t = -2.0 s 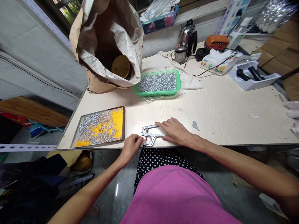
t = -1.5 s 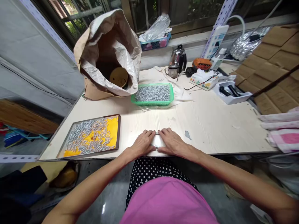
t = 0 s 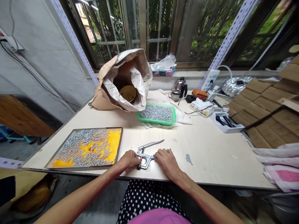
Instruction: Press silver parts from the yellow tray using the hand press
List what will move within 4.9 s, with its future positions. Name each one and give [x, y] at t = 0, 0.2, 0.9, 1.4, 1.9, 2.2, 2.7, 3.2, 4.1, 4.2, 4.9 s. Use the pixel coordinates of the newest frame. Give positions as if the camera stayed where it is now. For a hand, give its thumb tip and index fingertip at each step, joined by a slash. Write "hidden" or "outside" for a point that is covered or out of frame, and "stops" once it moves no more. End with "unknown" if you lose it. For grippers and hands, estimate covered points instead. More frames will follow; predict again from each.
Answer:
small silver metal pin: hidden hidden hidden hidden hidden hidden [140, 159] [141, 161] [144, 162] stops
left hand: [139, 163]/[137, 167] [132, 161]/[132, 163] [107, 143]/[109, 144] [108, 146]/[107, 147] [132, 158]/[133, 159] [132, 160]/[131, 161] [138, 160]/[140, 161] [140, 160]/[140, 162] [146, 160]/[143, 165] stops
right hand: [156, 158]/[155, 159] [158, 157]/[156, 158] [157, 159]/[157, 160] [156, 160]/[157, 159] [157, 158]/[157, 158] [157, 158]/[157, 158] [158, 157]/[158, 158] [158, 157]/[158, 157] [158, 157]/[158, 156] [158, 157]/[158, 157] [159, 150]/[157, 148]

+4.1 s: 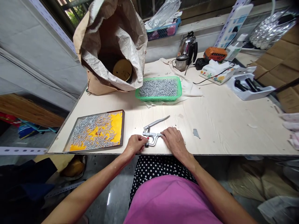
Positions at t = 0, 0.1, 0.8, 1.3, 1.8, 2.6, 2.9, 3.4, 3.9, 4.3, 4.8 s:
silver hand press pliers: [156, 133] [156, 133] [156, 134] [156, 135] [157, 135] [158, 137] [158, 136] [162, 136] stops
left hand: [149, 139]/[147, 144] [148, 140]/[147, 144] [149, 141]/[147, 145] [149, 143]/[148, 147] [148, 143]/[149, 146] [149, 143]/[148, 147] [152, 141]/[152, 138] [162, 138]/[163, 132] [163, 138]/[162, 138] [163, 137]/[162, 136] [166, 140]/[159, 129]
right hand: [162, 135]/[162, 134] [162, 135]/[162, 134] [162, 128]/[160, 126] [159, 121]/[159, 122] [159, 121]/[159, 122] [166, 141]/[159, 124] [165, 140]/[159, 127] [167, 140]/[166, 133] [164, 138]/[165, 137] [164, 141]/[161, 132] [167, 146]/[165, 135]

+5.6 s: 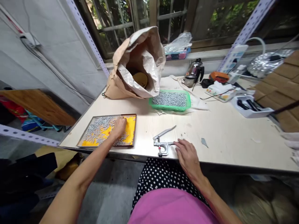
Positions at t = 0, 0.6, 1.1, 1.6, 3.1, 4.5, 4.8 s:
silver hand press pliers: [166, 142] [166, 138] [166, 134] [167, 137] stops
small silver metal pin: hidden hidden [152, 142] [155, 141] [158, 143] stops
left hand: [125, 122]/[126, 123] [131, 121]/[132, 122] [153, 140]/[151, 141] [157, 141]/[156, 142] [161, 142]/[157, 145] [160, 143]/[156, 147] [159, 143]/[156, 147]
right hand: [179, 149]/[175, 143] [159, 148]/[160, 149] [156, 143]/[156, 145] [178, 100]/[178, 94] [178, 140]/[174, 141] [172, 144]/[165, 125] [171, 142]/[167, 127]

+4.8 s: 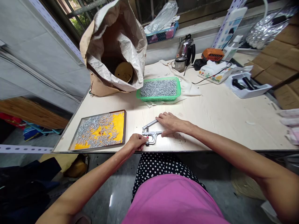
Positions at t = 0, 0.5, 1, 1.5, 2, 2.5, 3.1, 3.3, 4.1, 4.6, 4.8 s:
left hand: [148, 138]/[145, 143] [160, 136]/[159, 125] [162, 134]/[160, 130] [161, 135]/[161, 127] [175, 149]/[172, 137] [176, 152]/[173, 139] [121, 130]/[123, 131] [121, 131]/[123, 133] [146, 138]/[146, 141] [146, 139]/[146, 143] [147, 140]/[146, 145]
right hand: [161, 136]/[156, 120] [163, 135]/[161, 126] [165, 133]/[166, 129] [164, 133]/[163, 124] [161, 120]/[161, 119] [145, 142]/[147, 144] [155, 90]/[156, 83] [155, 121]/[152, 119] [163, 136]/[162, 139] stops

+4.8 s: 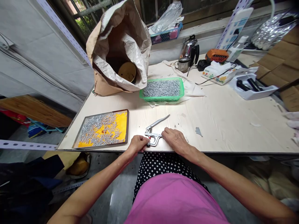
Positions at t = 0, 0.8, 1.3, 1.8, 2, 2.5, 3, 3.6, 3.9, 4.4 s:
left hand: [149, 140]/[148, 144] [150, 140]/[149, 144] [152, 138]/[151, 137] [165, 134]/[163, 128] [166, 131]/[163, 131] [167, 138]/[167, 130] [176, 150]/[175, 141] [114, 127]/[114, 129] [114, 126]/[116, 128] [139, 136]/[140, 137]
right hand: [165, 136]/[164, 138] [166, 139]/[161, 119] [166, 136]/[162, 126] [166, 134]/[166, 128] [165, 131]/[167, 130] [166, 127]/[165, 123] [150, 134]/[149, 134] [149, 95]/[149, 96] [153, 99]/[153, 99] [164, 137]/[163, 137]

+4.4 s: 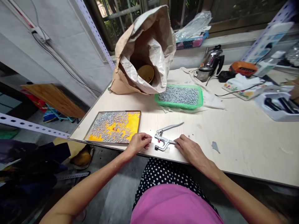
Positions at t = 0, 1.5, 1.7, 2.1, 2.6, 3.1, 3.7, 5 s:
silver hand press pliers: [168, 139] [170, 138] [169, 138] [170, 138] [174, 138] [176, 138] [169, 137] [167, 139]
small silver metal pin: [151, 138] [159, 144] [158, 144] [159, 144] hidden hidden [158, 144] hidden
left hand: [150, 140]/[152, 140] [159, 143]/[156, 146] [159, 143]/[156, 147] [158, 141]/[156, 145] [176, 145]/[176, 134] [180, 140]/[173, 140] [189, 162]/[188, 148] [128, 127]/[128, 131]
right hand: [176, 145]/[175, 145] [177, 147]/[176, 126] [177, 147]/[174, 125] [178, 143]/[174, 133] [176, 144]/[176, 131] [174, 141]/[178, 140] [179, 124]/[180, 125] [171, 129]/[168, 125]

